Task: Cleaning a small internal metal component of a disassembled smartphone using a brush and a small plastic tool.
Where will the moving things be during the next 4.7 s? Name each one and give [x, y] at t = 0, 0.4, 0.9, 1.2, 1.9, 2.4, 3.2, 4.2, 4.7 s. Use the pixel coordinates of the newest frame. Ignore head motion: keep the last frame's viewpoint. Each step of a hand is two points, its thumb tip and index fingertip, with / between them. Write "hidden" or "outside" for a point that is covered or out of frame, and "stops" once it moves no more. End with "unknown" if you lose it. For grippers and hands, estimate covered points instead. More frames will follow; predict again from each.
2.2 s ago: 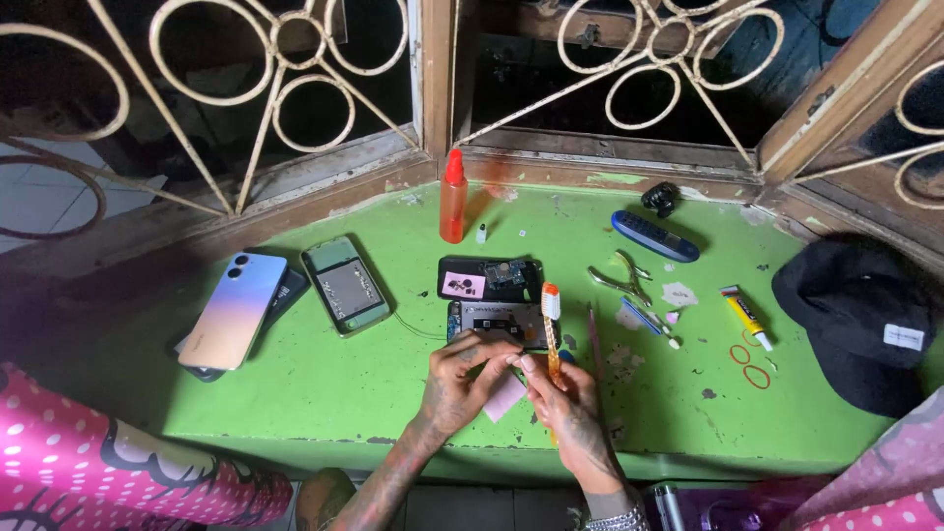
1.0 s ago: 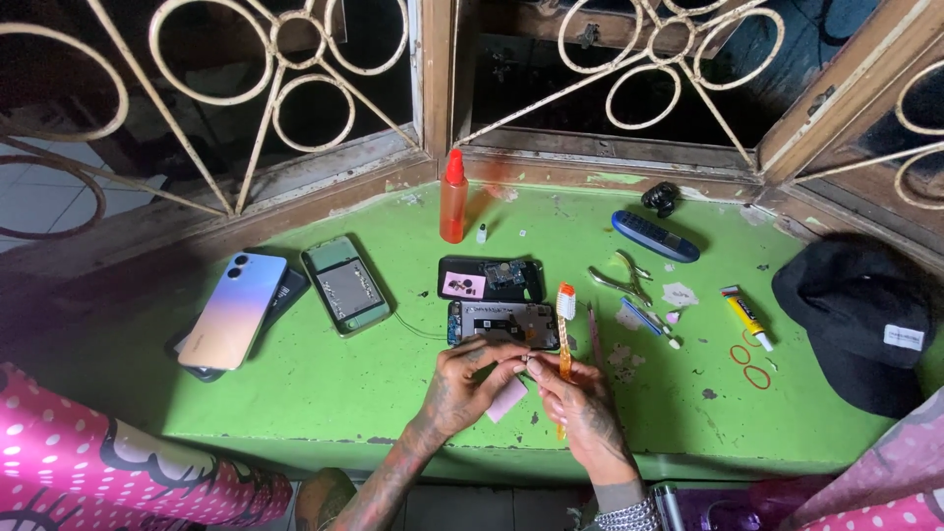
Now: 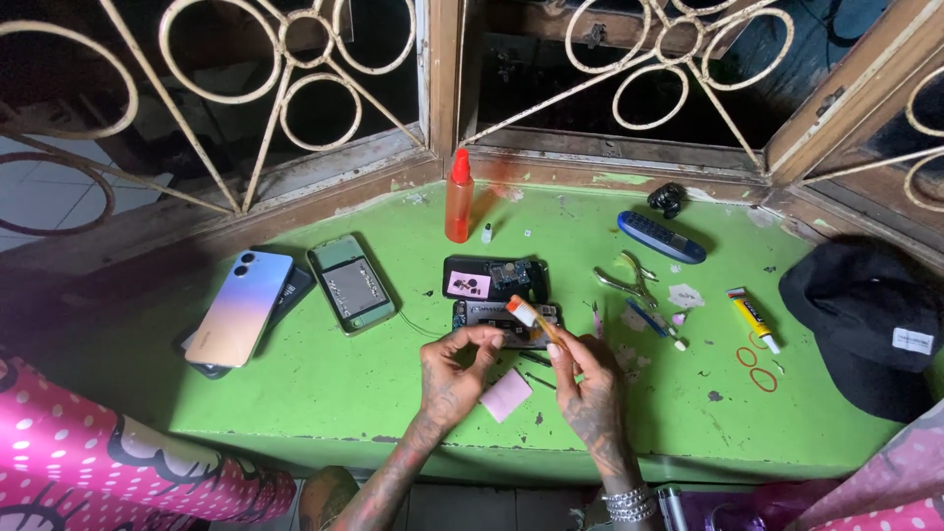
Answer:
orange toothbrush: [558, 339] [555, 349] [548, 353] [549, 359] [566, 348] [578, 340] [593, 337] stops
left hand: [499, 346]/[501, 336] [489, 338]/[491, 328] [486, 341]/[491, 328] [485, 342]/[490, 328] [483, 342]/[488, 332] [451, 281]/[467, 275] [448, 276]/[444, 275] [432, 286]/[440, 276] [463, 369]/[459, 303]
right hand: [552, 352]/[549, 330] [553, 361]/[551, 342] [550, 362]/[550, 347] [550, 365]/[550, 349] [561, 359]/[563, 340] [571, 353]/[579, 333] [576, 348]/[585, 331] [572, 350]/[582, 335] [583, 354]/[588, 334]

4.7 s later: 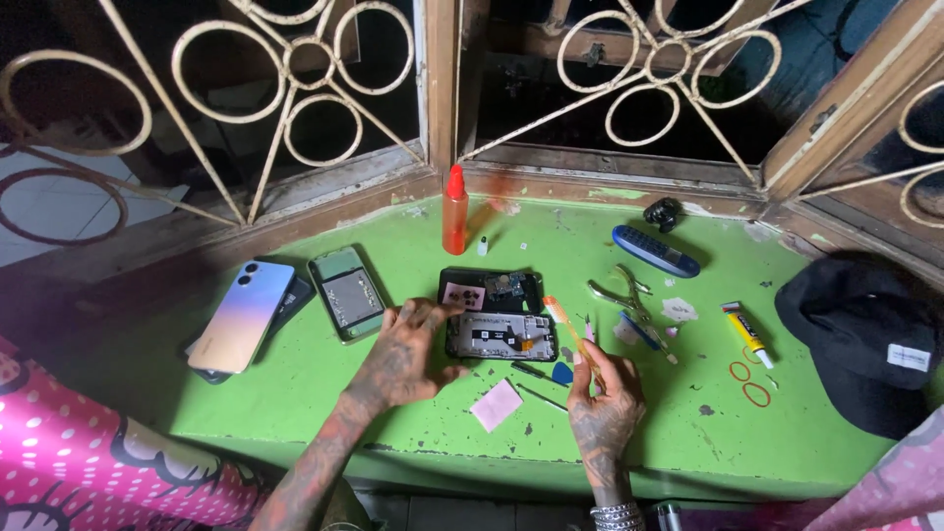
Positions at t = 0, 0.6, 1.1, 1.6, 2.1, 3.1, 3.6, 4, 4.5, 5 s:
orange toothbrush: [581, 347] [646, 353] [636, 356] [640, 373] stops
thin metal pry rod: [547, 400] [547, 400] [547, 400] [547, 400] [547, 400] [557, 373] stops
right hand: [579, 363]/[584, 343] [641, 369]/[640, 363] [630, 365]/[638, 352] [555, 346]/[554, 321] [559, 373]/[562, 350] [566, 370]/[566, 367] [548, 357]/[546, 316] [542, 363]/[551, 322] [546, 360]/[551, 310] [541, 330]/[547, 301]

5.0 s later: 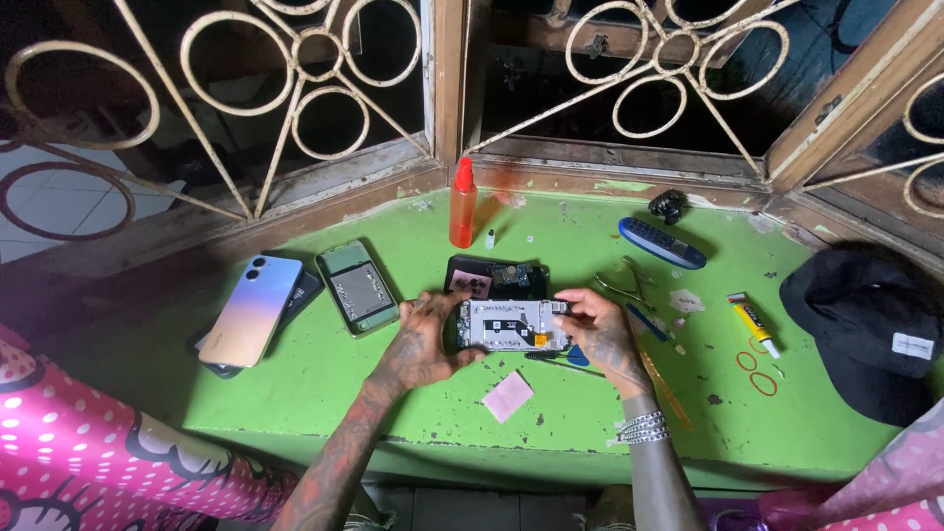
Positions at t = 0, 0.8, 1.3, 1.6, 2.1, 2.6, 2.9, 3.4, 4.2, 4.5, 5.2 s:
opened phone chassis: [513, 326] [524, 380] [519, 384] stops
left hand: [476, 362]/[469, 296] [482, 428]/[473, 347] [482, 440]/[468, 345] [474, 439]/[460, 356] [473, 426]/[460, 355] [471, 423]/[458, 355] [469, 418]/[459, 363] [453, 416]/[449, 358] [450, 327]/[456, 319] [448, 362]/[453, 341] [456, 417]/[455, 357]
right hand: [549, 320]/[554, 292] [570, 382]/[576, 345] [563, 389]/[569, 350] [562, 387]/[565, 353] [559, 392]/[564, 356] [555, 390]/[567, 355] [557, 390]/[567, 355] [564, 380]/[567, 355] [568, 371]/[569, 360] stops

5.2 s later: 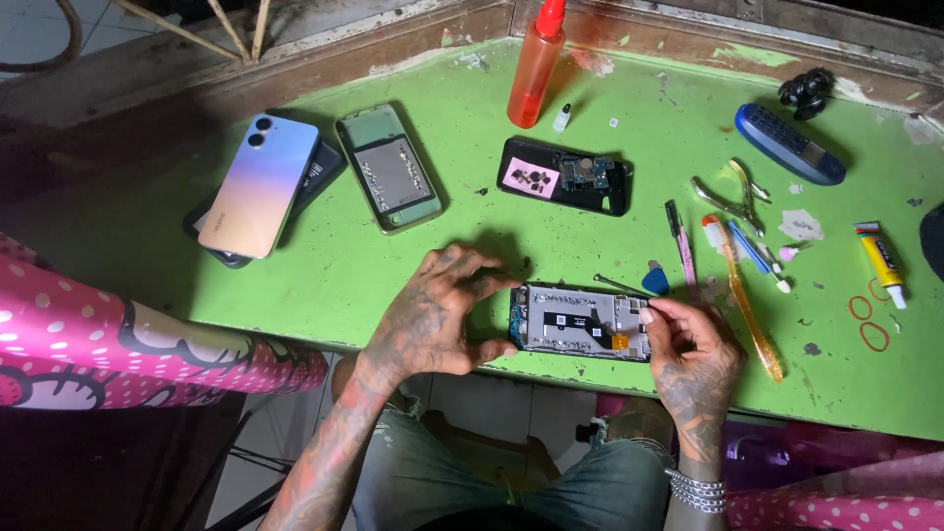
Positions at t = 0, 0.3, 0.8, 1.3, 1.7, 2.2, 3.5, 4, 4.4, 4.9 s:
opened phone chassis: [580, 322] [581, 321] [581, 321] [581, 321] [584, 322] [582, 326] [549, 258] [535, 299] [545, 314] [543, 314]
left hand: [511, 357]/[514, 285] [507, 353]/[513, 284] [508, 351]/[516, 283] [501, 359]/[515, 283] [537, 368]/[536, 287] [549, 358]/[554, 287] [532, 259]/[523, 247] [530, 320]/[522, 305] [498, 307]/[477, 270] [482, 349]/[491, 261]
right hand: [646, 310]/[653, 301] [647, 310]/[654, 300] [649, 310]/[655, 301] [680, 301]/[690, 290] [670, 308]/[668, 295] [621, 355]/[654, 328] [621, 261]/[631, 235] [560, 377]/[614, 285] [584, 384]/[626, 284] [583, 373]/[611, 291]

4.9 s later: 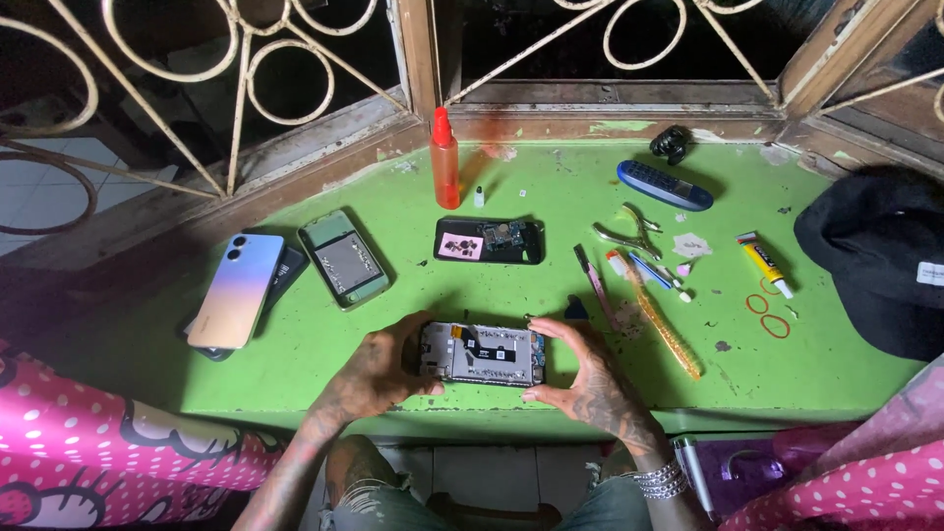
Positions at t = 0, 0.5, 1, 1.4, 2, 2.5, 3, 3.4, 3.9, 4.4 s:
orange toothbrush: [653, 313] [653, 313] [653, 313] [653, 313] [653, 313] [647, 299] [638, 325] [591, 355] [599, 355] [601, 354]
left hand: [435, 394]/[432, 317] [439, 397]/[437, 325] [447, 393]/[437, 323] [450, 398]/[434, 324] [511, 408]/[502, 345] [511, 400]/[502, 348] [504, 394]/[497, 348] stops
right hand: [528, 401]/[533, 324] [527, 399]/[533, 326] [525, 401]/[526, 329] [528, 386]/[535, 329] [600, 306]/[606, 302] [644, 305]/[645, 296] [645, 327]/[642, 312] [588, 365]/[589, 350] [593, 361]/[591, 345] [591, 358]/[591, 341]

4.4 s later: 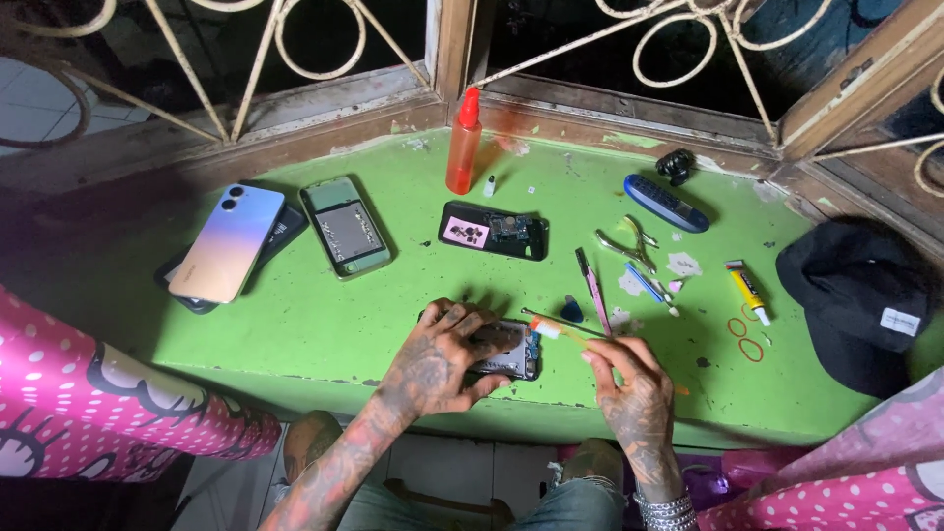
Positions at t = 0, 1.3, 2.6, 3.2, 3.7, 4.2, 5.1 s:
orange toothbrush: [605, 354] [608, 345] [608, 346] [614, 350] [629, 342] [663, 313] [669, 324]
right hand: [589, 358]/[592, 342] [586, 351]/[587, 337] [584, 346]/[581, 340] [585, 350]/[581, 343] [602, 341]/[603, 333] [648, 311]/[648, 306] [597, 309]/[604, 313]

